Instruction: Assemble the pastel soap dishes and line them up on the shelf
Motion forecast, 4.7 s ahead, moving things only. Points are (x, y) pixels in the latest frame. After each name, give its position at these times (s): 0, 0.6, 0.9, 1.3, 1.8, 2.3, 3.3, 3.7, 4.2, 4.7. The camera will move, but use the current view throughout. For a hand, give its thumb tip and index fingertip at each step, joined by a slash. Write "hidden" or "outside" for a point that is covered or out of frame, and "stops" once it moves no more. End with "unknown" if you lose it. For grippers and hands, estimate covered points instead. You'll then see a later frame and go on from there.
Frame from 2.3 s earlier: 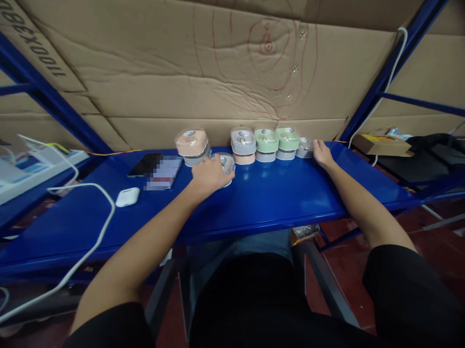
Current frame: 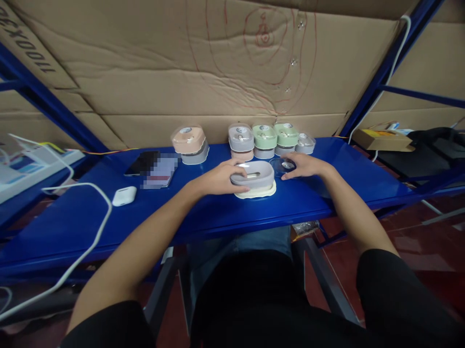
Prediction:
grey soap dish insert: (253, 175) (261, 182) (260, 181) (260, 180) (318, 111) (306, 134) stops
clear soap dish lid: (284, 165) (274, 160) (259, 176) (260, 175) (319, 107) (306, 129) stops
peach soap dish insert: (188, 141) (188, 141) (188, 141) (188, 141) (188, 141) (188, 141) (192, 138) (230, 137) (263, 181) (262, 183)
clear soap dish lid: (187, 133) (187, 133) (187, 133) (187, 133) (187, 133) (187, 133) (190, 132) (228, 130) (262, 176) (290, 160)
left hand: (248, 190)/(246, 182) (257, 200)/(256, 160) (260, 199)/(251, 157) (257, 196)/(254, 165) (255, 184)/(253, 163) (249, 175)/(249, 156) (198, 143)/(189, 129) (226, 154)/(222, 127) (253, 197)/(263, 168) (256, 200)/(264, 184)
right hand: (281, 180)/(275, 160) (272, 178)/(265, 154) (257, 195)/(248, 165) (265, 198)/(250, 165) (306, 121)/(323, 107) (313, 121)/(318, 123) (324, 119)/(320, 123) (312, 116)/(305, 116) (263, 196)/(246, 162) (286, 172)/(282, 160)

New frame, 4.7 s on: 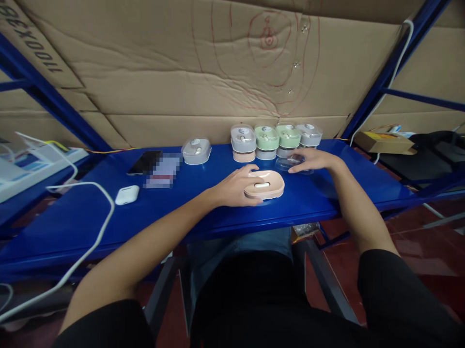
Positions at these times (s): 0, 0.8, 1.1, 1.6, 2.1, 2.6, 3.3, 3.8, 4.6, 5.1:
peach soap dish insert: (264, 184) (236, 168) (240, 166) (266, 185) (266, 184) (263, 181) (258, 179) (254, 189) (223, 169) (216, 152)
clear soap dish lid: (292, 161) (288, 167) (287, 166) (288, 166) (287, 159) (264, 176) (258, 174) (254, 183) (223, 164) (216, 146)
cream soap dish base: (267, 196) (267, 196) (267, 196) (267, 196) (267, 196) (267, 194) (258, 200) (251, 203) hidden hidden
grey soap dish insert: (196, 151) (196, 151) (196, 151) (196, 151) (196, 151) (196, 151) (196, 151) (200, 149) (194, 150) (186, 140)
clear soap dish lid: (196, 145) (196, 145) (196, 145) (196, 145) (196, 145) (196, 145) (196, 145) (199, 144) (195, 145) (186, 135)
left hand: (257, 201)/(265, 185) (235, 181)/(226, 179) (236, 182)/(226, 177) (260, 201)/(260, 187) (259, 199)/(264, 171) (264, 198)/(253, 159) (254, 189)/(253, 167) (216, 156)/(205, 142) (208, 159)/(187, 145) (202, 147)/(177, 133)
right hand: (288, 173)/(283, 161) (289, 182)/(279, 161) (289, 182)/(279, 161) (288, 181)/(280, 160) (282, 174)/(275, 154) (262, 194)/(251, 166) (263, 196)/(252, 164) (261, 206)/(245, 172) (220, 186)/(235, 162) (209, 158)/(221, 146)

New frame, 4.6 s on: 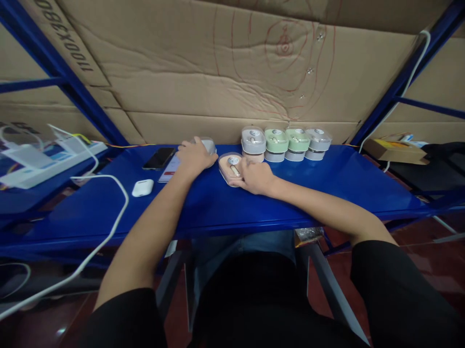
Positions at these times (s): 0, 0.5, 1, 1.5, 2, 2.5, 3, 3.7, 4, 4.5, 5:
peach soap dish insert: (232, 168) (224, 152) (231, 150) stops
clear soap dish lid: (232, 163) (226, 146) stops
grey soap dish insert: (206, 149) (200, 139) (222, 127) (264, 182) (265, 180) (267, 180) (238, 167) (264, 172) (268, 182) stops
clear soap dish lid: (206, 144) (199, 134) (220, 122) (265, 177) (290, 163) (291, 165) (291, 169) (293, 168) (293, 168) (291, 162) (271, 176)
left hand: (217, 158)/(197, 144) (213, 146)/(189, 132) (228, 147)/(214, 115) (258, 200)/(270, 165) (259, 195)/(265, 183) (262, 187)/(263, 185) (237, 176)/(225, 176) (260, 188)/(253, 181) (265, 196)/(260, 187) (264, 201)/(270, 171) (268, 199)/(262, 160)
right hand: (227, 185)/(243, 162) (218, 158)/(230, 146) (245, 158)/(249, 162) (265, 201)/(251, 165) (287, 174)/(283, 164) (287, 175)/(284, 164) (291, 183)/(285, 165) (291, 183)/(284, 164) (290, 183)/(283, 165) (286, 178)/(282, 155) (270, 195)/(260, 167)

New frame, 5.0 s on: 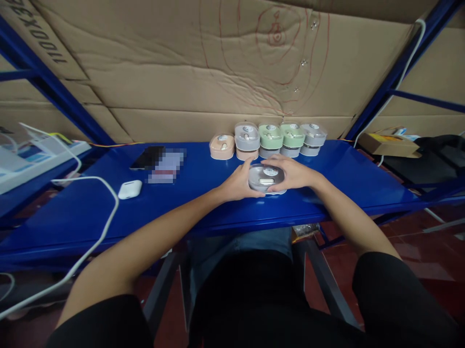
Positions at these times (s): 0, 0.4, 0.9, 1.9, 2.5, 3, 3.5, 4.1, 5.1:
grey soap dish insert: (313, 135) (313, 135) (313, 135) (313, 135) (313, 135) (309, 135) (290, 136) (289, 137) (257, 165)
clear soap dish lid: (313, 130) (313, 130) (313, 130) (313, 130) (313, 130) (309, 129) (290, 130) (289, 131) (257, 159)
peach soap dish insert: (222, 147) (222, 147) (222, 147) (222, 147) (222, 147) (219, 153) (198, 154) hidden (196, 154)
grey soap dish insert: (267, 180) (266, 179) (264, 179) (230, 144) (222, 135) (219, 137) (195, 137) stops
clear soap dish lid: (267, 174) (266, 173) (265, 173) (230, 137) (222, 129) (219, 130) (195, 130) (191, 129) (191, 129)
cream soap dish base: (270, 193) (270, 193) (269, 193) (233, 157) hidden hidden hidden hidden hidden
grey soap dish insert: (310, 150) (310, 150) (310, 150) (310, 150) (310, 150) (306, 151) (288, 151) (289, 145) (289, 145)
grey lidded soap dish: (247, 136) (247, 136) (247, 136) (247, 136) (247, 136) (241, 136) (219, 136) stops
green lidded soap dish: (271, 136) (271, 136) (271, 136) (271, 136) (271, 136) (265, 136) (244, 136) stops
green lidded soap dish: (293, 135) (293, 135) (293, 135) (293, 135) (293, 135) (288, 135) (268, 135) stops
peach lidded soap dish: (247, 155) (247, 155) (247, 155) (247, 155) (247, 155) (242, 154) (221, 154) stops
grey lidded soap dish: (269, 153) (269, 153) (269, 153) (269, 153) (269, 153) (264, 153) (245, 154) stops
grey lidded soap dish: (290, 152) (290, 152) (290, 152) (290, 152) (290, 152) (286, 152) (267, 152) stops
left hand: (264, 197)/(257, 158) (263, 197)/(260, 162) (263, 198)/(261, 163) (231, 157)/(224, 130) (233, 138)/(210, 126) (210, 125)/(204, 135) (192, 119)/(185, 139) (232, 128)/(220, 120) (257, 180)/(249, 148)
right hand: (266, 193)/(256, 165) (265, 192)/(255, 165) (265, 192)/(254, 165) (269, 180)/(262, 159) (337, 121)/(327, 129) (325, 125)/(307, 132) (296, 130)/(292, 132) (286, 151)/(289, 129) (261, 186)/(254, 154)

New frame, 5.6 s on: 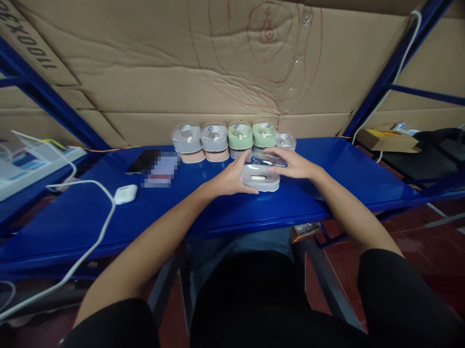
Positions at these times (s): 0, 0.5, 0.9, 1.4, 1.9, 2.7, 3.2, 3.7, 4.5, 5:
grey soap dish insert: (261, 177) (260, 176) (230, 163) (220, 169) (245, 162) (266, 176) (264, 175) (315, 166) (302, 142) (303, 142)
clear soap dish lid: (266, 160) (286, 159) (282, 165) (282, 165) (283, 165) (276, 162) (264, 171) (315, 162) (302, 138) (303, 138)
cream soap dish base: (262, 188) (256, 183) (256, 183) (256, 183) (256, 183) (268, 188) (267, 186) (312, 175) hidden hidden
grey soap dish insert: (286, 143) (286, 143) (286, 143) (286, 143) (286, 143) (286, 143) (286, 143) (286, 143) (286, 143) (290, 160)
clear soap dish lid: (286, 138) (286, 138) (286, 138) (286, 138) (286, 138) (286, 138) (286, 138) (286, 138) (286, 138) (291, 154)
cream soap dish base: hidden hidden hidden hidden hidden hidden (285, 154) (285, 154) (285, 154) (292, 171)
left hand: (259, 195)/(256, 152) (258, 187)/(260, 178) (232, 170)/(223, 169) (222, 185)/(216, 172) (244, 177)/(239, 164) (264, 195)/(254, 154) (264, 192)/(253, 155) (262, 186)/(256, 159) stops
right hand: (267, 173)/(258, 156) (280, 174)/(277, 156) (286, 180)/(276, 160) (284, 182)/(275, 159) (283, 178)/(277, 159) (276, 177)/(266, 154) (263, 187)/(251, 161) (308, 171)/(313, 154) (291, 138)/(300, 124) (275, 149)/(286, 141)

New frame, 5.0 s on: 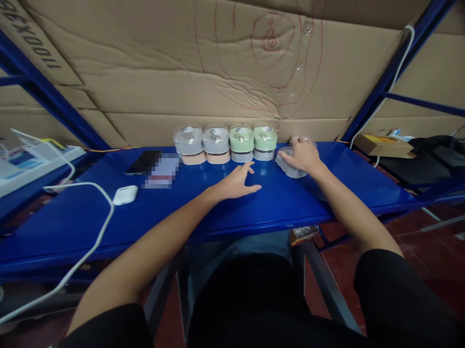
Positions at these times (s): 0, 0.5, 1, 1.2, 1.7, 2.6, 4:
grey soap dish insert: (291, 163) (261, 181) (262, 180) (260, 175) (229, 170) (267, 183) (288, 173)
clear soap dish lid: (291, 158) (263, 166) (287, 162) (287, 162) (289, 165) (286, 157) (288, 168)
cream soap dish base: (291, 174) (264, 193) (261, 191) (261, 191) (261, 191) (261, 191) (285, 182)
left hand: (260, 188)/(256, 163) (260, 196)/(260, 156) (259, 191)/(262, 182) (258, 183)/(256, 181) (229, 181)/(219, 176) (258, 199)/(266, 177) (255, 183)/(252, 160)
right hand: (275, 152)/(286, 145) (260, 186)/(252, 157) (278, 175)/(280, 161) (278, 176)/(278, 159) (282, 177)/(282, 157) (279, 169)/(281, 150) (285, 185)/(289, 164)

